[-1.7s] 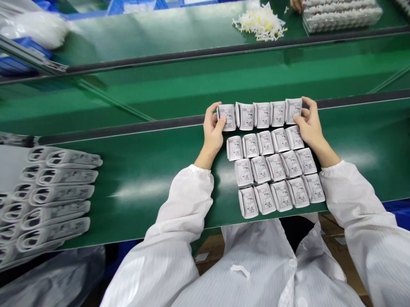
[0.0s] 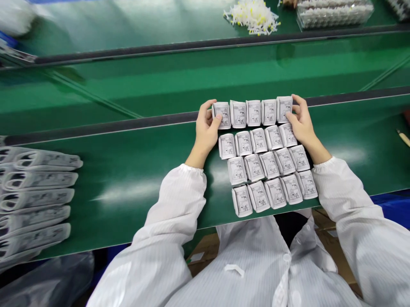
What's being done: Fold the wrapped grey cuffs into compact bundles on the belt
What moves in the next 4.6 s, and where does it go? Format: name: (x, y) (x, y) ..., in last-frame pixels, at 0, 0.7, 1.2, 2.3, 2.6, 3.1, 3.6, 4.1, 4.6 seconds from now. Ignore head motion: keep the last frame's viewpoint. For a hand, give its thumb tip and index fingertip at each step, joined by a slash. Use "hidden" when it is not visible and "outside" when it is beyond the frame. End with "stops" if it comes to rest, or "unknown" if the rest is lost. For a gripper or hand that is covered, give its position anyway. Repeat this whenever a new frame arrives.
left hand: (220, 118)/(216, 102) (222, 119)/(216, 102) (222, 120)/(217, 103) (221, 119)/(216, 103) (223, 118)/(215, 107) (227, 150)/(222, 129) (234, 160)/(224, 129) (233, 158)/(224, 127) (232, 155)/(224, 127)
right hand: (286, 115)/(288, 95) (287, 115)/(286, 93) (287, 115)/(286, 96) (290, 112)/(285, 97) (282, 115)/(285, 95) (286, 123)/(289, 125) (292, 122)/(293, 128) stops

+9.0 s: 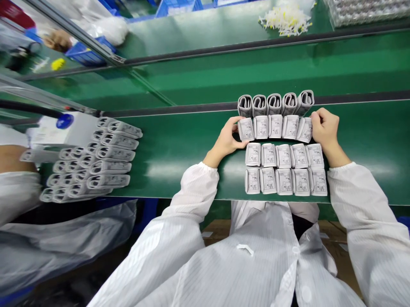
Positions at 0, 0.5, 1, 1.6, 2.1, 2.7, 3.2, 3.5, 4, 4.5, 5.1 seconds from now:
left hand: (250, 145)/(244, 120) (250, 145)/(243, 120) (250, 143)/(243, 119) (249, 143)/(241, 118) (246, 143)/(230, 114) (242, 147)/(227, 114) (250, 141)/(239, 116) stops
right hand: (309, 110)/(314, 123) (310, 111)/(313, 124) (310, 111)/(313, 124) (304, 115)/(309, 119) (315, 112)/(310, 120) (314, 113)/(309, 120) (311, 112)/(311, 120) (315, 112)/(310, 120) (319, 110)/(307, 120) (318, 111)/(306, 119) (314, 114)/(305, 119)

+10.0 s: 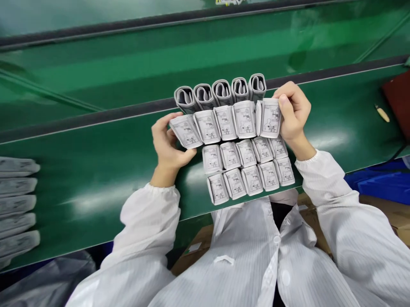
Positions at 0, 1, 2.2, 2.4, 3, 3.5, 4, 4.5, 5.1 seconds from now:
row of five folded grey cuffs: (225, 123) (227, 128) (227, 128) (228, 129) (222, 112) stops
row of four folded grey cuffs: (254, 151) (254, 151) (254, 151) (254, 151) (254, 151) (253, 148) (240, 142) stops
folded grey cuff: (212, 159) (212, 159) (212, 159) (212, 159) (212, 159) (211, 160) (194, 160) stops
left hand: (201, 147)/(172, 118) (204, 153)/(173, 124) (201, 154)/(175, 122) (201, 153)/(169, 126) (189, 140)/(189, 138) (213, 149)/(203, 154) (185, 135)/(190, 149) (181, 130)/(191, 148) (181, 128)/(189, 146)
right hand: (283, 93)/(271, 104) (288, 97)/(276, 111) (287, 98)/(277, 112) (288, 98)/(276, 112) (263, 114)/(274, 116) (270, 138)/(285, 132) (268, 104)/(282, 120) (273, 104)/(279, 121) (275, 101)/(279, 120)

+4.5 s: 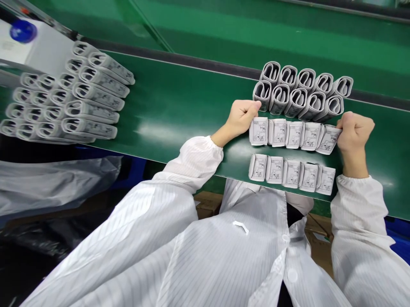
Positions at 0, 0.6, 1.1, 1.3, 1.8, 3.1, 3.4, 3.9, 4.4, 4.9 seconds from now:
row of four folded grey cuffs: (303, 136) (303, 134) (304, 133) (306, 134) (305, 133) (329, 132) (330, 131) (330, 132) (328, 133) (304, 133)
folded grey cuff: (259, 131) (259, 130) (260, 132) (262, 135) (262, 133) (143, 91) (108, 140) (88, 138) (81, 134) (81, 134)
left hand: (260, 102)/(249, 120) (260, 100)/(247, 119) (266, 116)/(249, 121) (271, 132)/(252, 126) (265, 118)/(252, 123) (146, 85)/(136, 90) (113, 135)/(105, 146) (94, 127)/(84, 140) (199, 125)/(195, 124) (280, 137)/(280, 122)
right hand: (343, 115)/(337, 133) (349, 112)/(339, 132) (354, 108)/(343, 131) (357, 107)/(344, 131) (359, 111)/(345, 132) (289, 135)/(298, 123) (289, 137)/(297, 125) (289, 139)/(298, 124) (322, 133)/(333, 115) (316, 137)/(321, 130)

